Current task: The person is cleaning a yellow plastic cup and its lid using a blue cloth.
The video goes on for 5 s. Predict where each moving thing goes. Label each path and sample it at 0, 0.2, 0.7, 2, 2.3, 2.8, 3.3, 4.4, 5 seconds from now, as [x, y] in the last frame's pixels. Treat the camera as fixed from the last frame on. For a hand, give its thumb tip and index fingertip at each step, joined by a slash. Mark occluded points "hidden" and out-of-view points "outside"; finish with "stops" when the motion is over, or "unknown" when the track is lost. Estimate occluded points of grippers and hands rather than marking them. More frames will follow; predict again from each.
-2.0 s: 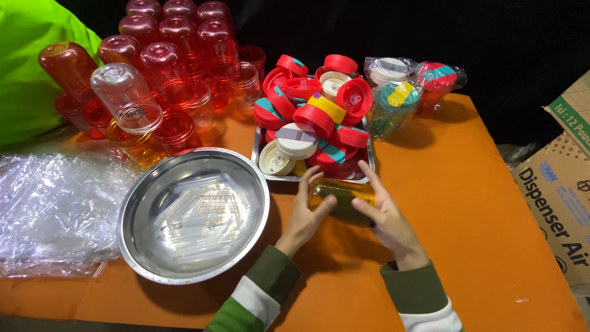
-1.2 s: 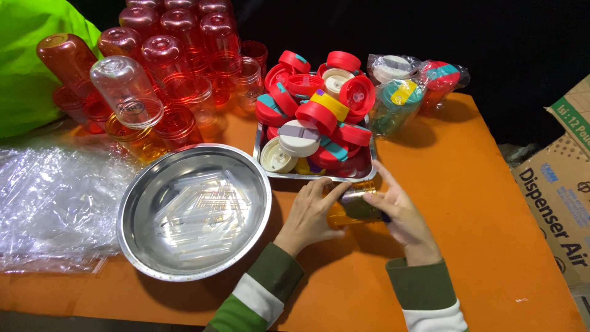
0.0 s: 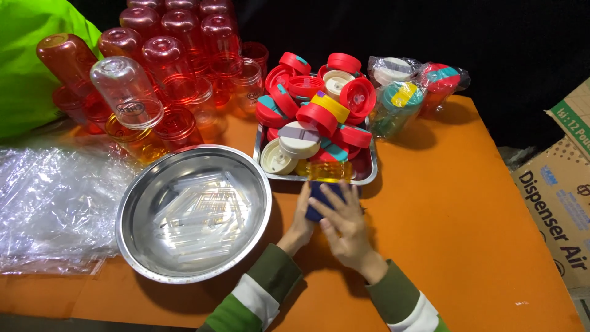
yellow transparent plastic cup: [329, 184] [327, 195] [326, 189] [336, 193] [338, 204] [332, 197] [337, 211] [327, 213] [331, 206]
dark blue cloth: [324, 200] [346, 187] [339, 196] [359, 189] [360, 178] [351, 196] [339, 208] [390, 182] [386, 174]
left hand: [312, 187]/[326, 179] [313, 183]/[326, 172] [307, 186]/[313, 160] [330, 194]/[315, 168] [340, 213]/[329, 172] [316, 199]/[314, 166] [340, 213]/[328, 174] [342, 226]/[303, 185] [347, 129]/[348, 102]
right hand: [323, 220]/[309, 201] [352, 199]/[352, 170] [338, 216]/[339, 191] [353, 202]/[368, 174] [355, 194]/[364, 168] [345, 207]/[363, 178] [360, 187]/[352, 176] [417, 173]/[399, 171] [386, 172]/[386, 168]

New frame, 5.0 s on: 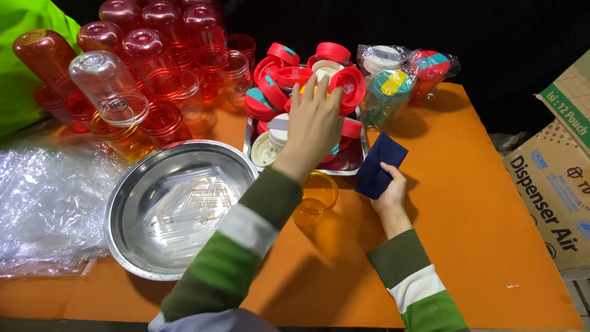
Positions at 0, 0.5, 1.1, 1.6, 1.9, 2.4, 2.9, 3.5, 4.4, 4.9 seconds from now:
dark blue cloth: [380, 165] [381, 163] [382, 163] [390, 162] [395, 160] [401, 162] [359, 187] [367, 186] [380, 190] [390, 185]
yellow lid with purple flap: [313, 96] [315, 92] [331, 78] [399, 164] [388, 207] [354, 189] [350, 203] [349, 203] [355, 207] [366, 214]
left hand: [339, 121]/[338, 93] [327, 108]/[329, 96] [336, 94]/[339, 73] [401, 193]/[403, 158] [388, 234]/[387, 209] [346, 206]/[341, 180] [349, 217]/[340, 191] [346, 215]/[338, 188] [350, 216]/[343, 192] [365, 237]/[351, 206]
right hand: [380, 163]/[380, 159] [383, 162]/[387, 158] [384, 162]/[388, 161] [389, 160]/[399, 155] [394, 177]/[416, 169] [400, 161]/[406, 162] [366, 204]/[357, 176] [379, 206]/[370, 178] [382, 202]/[374, 179] [376, 197]/[375, 186]

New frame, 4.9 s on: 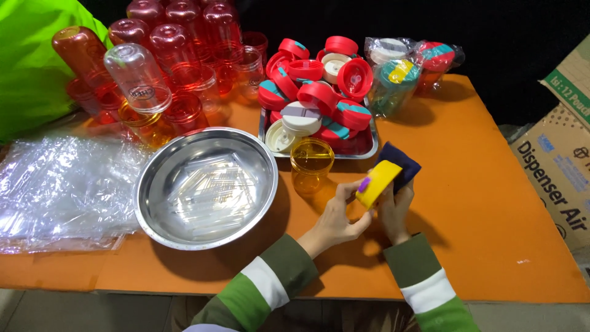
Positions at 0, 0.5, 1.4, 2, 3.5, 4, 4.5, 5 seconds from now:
dark blue cloth: [399, 165] [374, 166] [382, 167] [376, 162] [384, 169] [381, 157] [379, 164] [394, 174]
yellow lid with purple flap: [378, 184] [358, 181] [358, 176] [360, 175] [359, 185] [374, 182] [362, 185] [362, 192]
left hand: [376, 214]/[362, 186] [350, 184]/[348, 163] [352, 190]/[346, 176] [359, 190]/[354, 170] [354, 185]/[350, 168] [374, 209]/[367, 171] [366, 204]/[362, 161] [370, 206]/[365, 174]
right hand: [386, 178]/[384, 167] [378, 169]/[375, 158] [376, 167]/[381, 179] [369, 171]/[368, 187] [372, 168]/[378, 189] [371, 174]/[369, 184] [374, 174]/[366, 175] [386, 170]/[394, 157]

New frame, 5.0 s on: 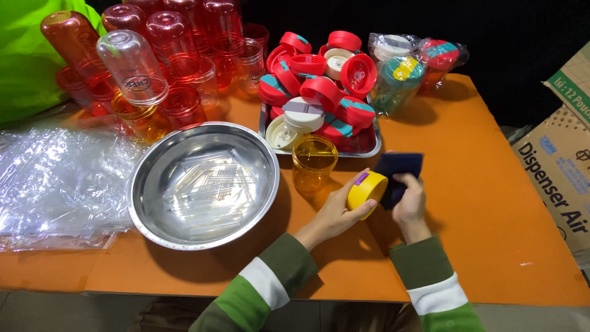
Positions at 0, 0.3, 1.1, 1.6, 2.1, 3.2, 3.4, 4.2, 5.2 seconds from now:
dark blue cloth: [398, 173] [381, 170] [375, 172] [372, 171] [372, 169] [382, 173] [378, 176] [379, 187] [396, 181]
left hand: [375, 206]/[370, 173] [370, 203]/[366, 176] [363, 193]/[356, 168] [359, 192]/[353, 171] [363, 199]/[358, 172] [351, 200]/[350, 186] [347, 204]/[343, 188] [352, 203]/[355, 186] [366, 199]/[361, 182]
right hand: [391, 170]/[399, 156] [388, 175]/[380, 176] [377, 177]/[368, 166] [371, 173]/[369, 189] [377, 176]/[372, 170] [377, 197]/[359, 174] [358, 205]/[342, 183] [378, 196]/[370, 177] [397, 191]/[404, 173]

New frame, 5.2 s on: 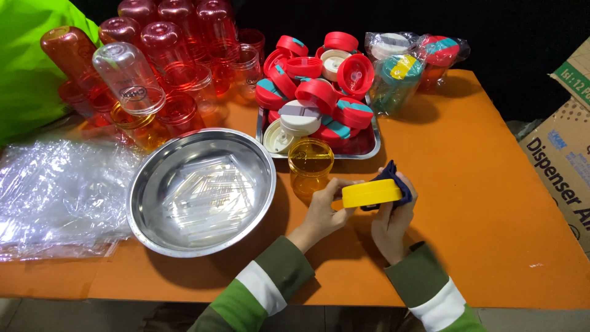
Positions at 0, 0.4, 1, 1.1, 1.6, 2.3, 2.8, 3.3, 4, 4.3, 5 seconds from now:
dark blue cloth: [393, 183] [367, 187] [375, 185] [371, 192] [381, 178] [376, 179] [369, 190] [386, 183] [375, 184] [375, 194] [387, 176]
yellow lid with purple flap: [371, 193] [354, 195] [359, 197] [356, 202] [361, 191] [357, 193] [356, 194] [360, 189] [353, 190] [356, 192] [365, 191]
left hand: [363, 202]/[357, 185] [354, 201]/[356, 179] [361, 210]/[353, 190] [354, 211]/[353, 193] [350, 205]/[355, 180] [350, 197]/[354, 180] [349, 199]/[355, 181] [350, 199]/[351, 179] [337, 190]/[340, 172] [348, 202]/[345, 181] [355, 198]/[356, 178]
right hand: [394, 193]/[401, 174] [379, 193]/[365, 179] [380, 194]/[376, 175] [374, 198]/[356, 184] [380, 188]/[382, 177] [375, 191]/[368, 197] [378, 205]/[363, 176] [386, 193]/[383, 182] [367, 187]/[372, 212] [381, 199]/[375, 178] [381, 192]/[372, 199]

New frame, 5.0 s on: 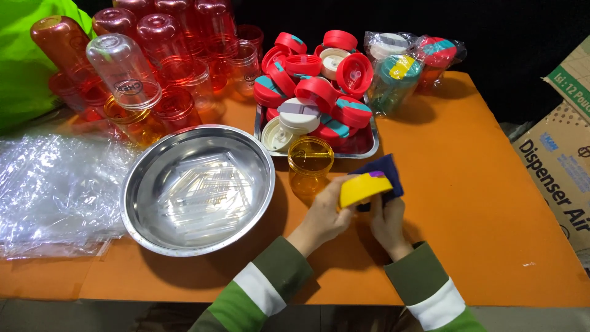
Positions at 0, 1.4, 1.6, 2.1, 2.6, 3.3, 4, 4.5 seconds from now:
dark blue cloth: [386, 176] [395, 175] [404, 176] [364, 186] [377, 179] [371, 176] [366, 174] [358, 184]
yellow lid with purple flap: [365, 190] [364, 186] [359, 184] [352, 187] [367, 197] [357, 198] [360, 202] [366, 196]
left hand: [355, 198]/[357, 178] [375, 214]/[346, 171] [368, 210]/[341, 168] [361, 211]/[343, 162] [379, 223]/[361, 171] [370, 220]/[349, 167] [369, 228]/[351, 178] [375, 223]/[363, 171]
right hand: [380, 192]/[371, 198] [381, 182]/[384, 180] [377, 180]/[388, 166] [356, 212]/[355, 171] [384, 188]/[371, 165] [365, 192]/[355, 166] [362, 181]/[345, 165] [372, 179]/[360, 178]

